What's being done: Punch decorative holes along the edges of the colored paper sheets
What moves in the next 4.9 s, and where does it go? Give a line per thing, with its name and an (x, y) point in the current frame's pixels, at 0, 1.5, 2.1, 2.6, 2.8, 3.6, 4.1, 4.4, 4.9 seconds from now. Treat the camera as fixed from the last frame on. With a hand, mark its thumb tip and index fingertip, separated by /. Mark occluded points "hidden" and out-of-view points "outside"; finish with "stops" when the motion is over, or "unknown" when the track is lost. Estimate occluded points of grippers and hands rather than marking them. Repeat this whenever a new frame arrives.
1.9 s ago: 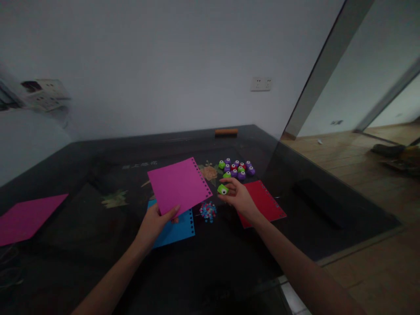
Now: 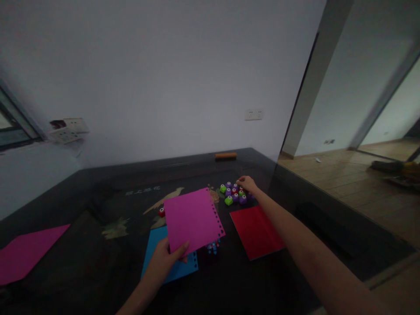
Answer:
pink paper sheet with punched edge: (193, 220) (227, 235) (258, 210) (260, 225) (260, 225) (261, 226) stops
left hand: (190, 240)/(184, 250) (213, 251)/(216, 266) (250, 263)/(253, 264) (243, 263)/(251, 249) (244, 267)/(251, 251) (244, 268)/(251, 249) (245, 268)/(252, 251) stops
right hand: (238, 182)/(238, 182) (240, 222)/(238, 220) (267, 202)/(266, 199) (266, 213)/(265, 209) (266, 213)/(265, 210) (267, 214)/(266, 210) (268, 215)/(266, 210) (269, 214)/(268, 209) (268, 212)/(267, 207)

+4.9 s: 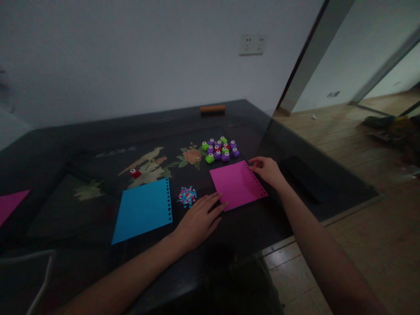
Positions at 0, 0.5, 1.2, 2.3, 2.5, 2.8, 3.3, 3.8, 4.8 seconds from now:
blue paper sheet with punched edge: (144, 209) (144, 209) (144, 209) (144, 209) (144, 209) (144, 209) (144, 209) (141, 207) (138, 174)
left hand: (217, 217)/(228, 205) (217, 217)/(228, 206) (217, 218)/(228, 206) (132, 184)/(138, 178) (124, 186)/(131, 182) (133, 193)/(134, 185) (138, 203)/(134, 187) (128, 191)/(128, 189) (100, 175)/(111, 174)
right hand: (250, 168)/(249, 163) (249, 168)/(249, 166) (250, 168)/(249, 167) (234, 162)/(232, 159) (208, 168)/(204, 166) (172, 181)/(171, 177) (163, 193)/(166, 178) (163, 191)/(165, 177) (159, 174)/(165, 175)

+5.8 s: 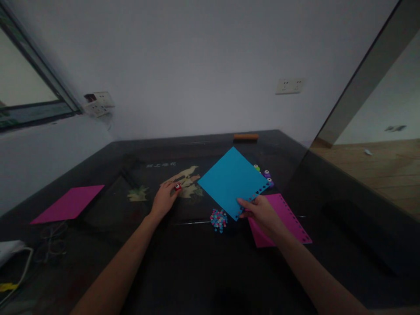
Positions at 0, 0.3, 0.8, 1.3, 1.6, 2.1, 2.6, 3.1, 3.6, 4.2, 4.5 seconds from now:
red one-eyed craft punch: (178, 186) (178, 185) (193, 193) (208, 206) (214, 209) (217, 213) (218, 214) (218, 214) (220, 215) stops
left hand: (180, 189)/(181, 183) (183, 187)/(182, 183) (202, 196)/(199, 188) (217, 209)/(216, 208) (216, 206)/(222, 207) (222, 214)/(223, 210) (224, 218)/(224, 211) (224, 219)/(223, 212) (226, 218)/(224, 213) (227, 216)/(226, 213) (227, 215)/(226, 213)
right hand: (236, 198)/(235, 196) (235, 202)/(234, 196) (234, 204)/(233, 196) (234, 202)/(233, 197) (234, 202)/(234, 197) (233, 200)/(233, 200) (232, 201)/(233, 207) (232, 202)/(234, 208) (231, 204)/(234, 210) stops

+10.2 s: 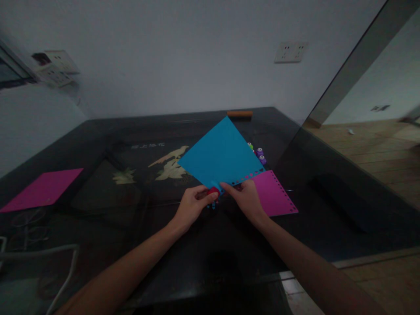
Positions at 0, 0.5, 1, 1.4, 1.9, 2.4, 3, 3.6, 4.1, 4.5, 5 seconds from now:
blue paper sheet with punched edge: (222, 156) (223, 154) (221, 155) (221, 155) (221, 156) (224, 153) (231, 150) (230, 149) (224, 151) (245, 144) (282, 166)
red one-eyed craft punch: (215, 192) (216, 193) (215, 192) (215, 193) (216, 193) (215, 193) (210, 195) (205, 187) (203, 183) (202, 182) (206, 173)
left hand: (220, 194)/(219, 191) (221, 195)/(220, 189) (221, 195)/(220, 188) (221, 195)/(220, 191) (220, 195)/(220, 190) (220, 198)/(216, 189) (209, 202)/(218, 187) (210, 190)/(212, 180) (211, 187)/(209, 179) (211, 184)/(207, 179) (214, 177)/(212, 170)
right hand: (222, 183)/(228, 192) (222, 183)/(225, 189) (221, 184)/(225, 189) (221, 185)/(224, 189) (221, 184)/(224, 188) (223, 181)/(226, 187) (226, 178)/(229, 181) (229, 175)/(229, 179) (231, 173)/(230, 171) (257, 161)/(253, 158) (303, 181)/(295, 176)

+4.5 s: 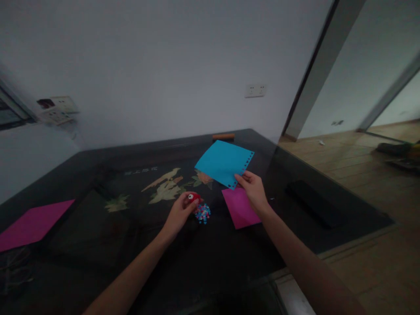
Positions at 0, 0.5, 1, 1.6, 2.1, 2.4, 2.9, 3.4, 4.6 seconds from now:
blue paper sheet with punched edge: (225, 163) (255, 178) (250, 191) (250, 190) (244, 194) (248, 196) (250, 202) stops
red one-eyed craft punch: (193, 199) (196, 190) (211, 173) stops
left hand: (200, 199)/(198, 195) (203, 192)/(201, 187) (214, 176)/(215, 174) (218, 180)/(218, 177) (231, 199)/(222, 195) (228, 205)/(228, 204) (233, 219)/(238, 206) (236, 222)/(239, 210) (221, 196)/(222, 191)
right hand: (234, 175)/(233, 174) (271, 188)/(267, 185) (268, 192)/(266, 190) (268, 193)/(266, 190) (262, 195)/(261, 192) (266, 196)/(265, 192) (265, 198)/(265, 195) (263, 199)/(263, 196) (265, 193)/(264, 191)

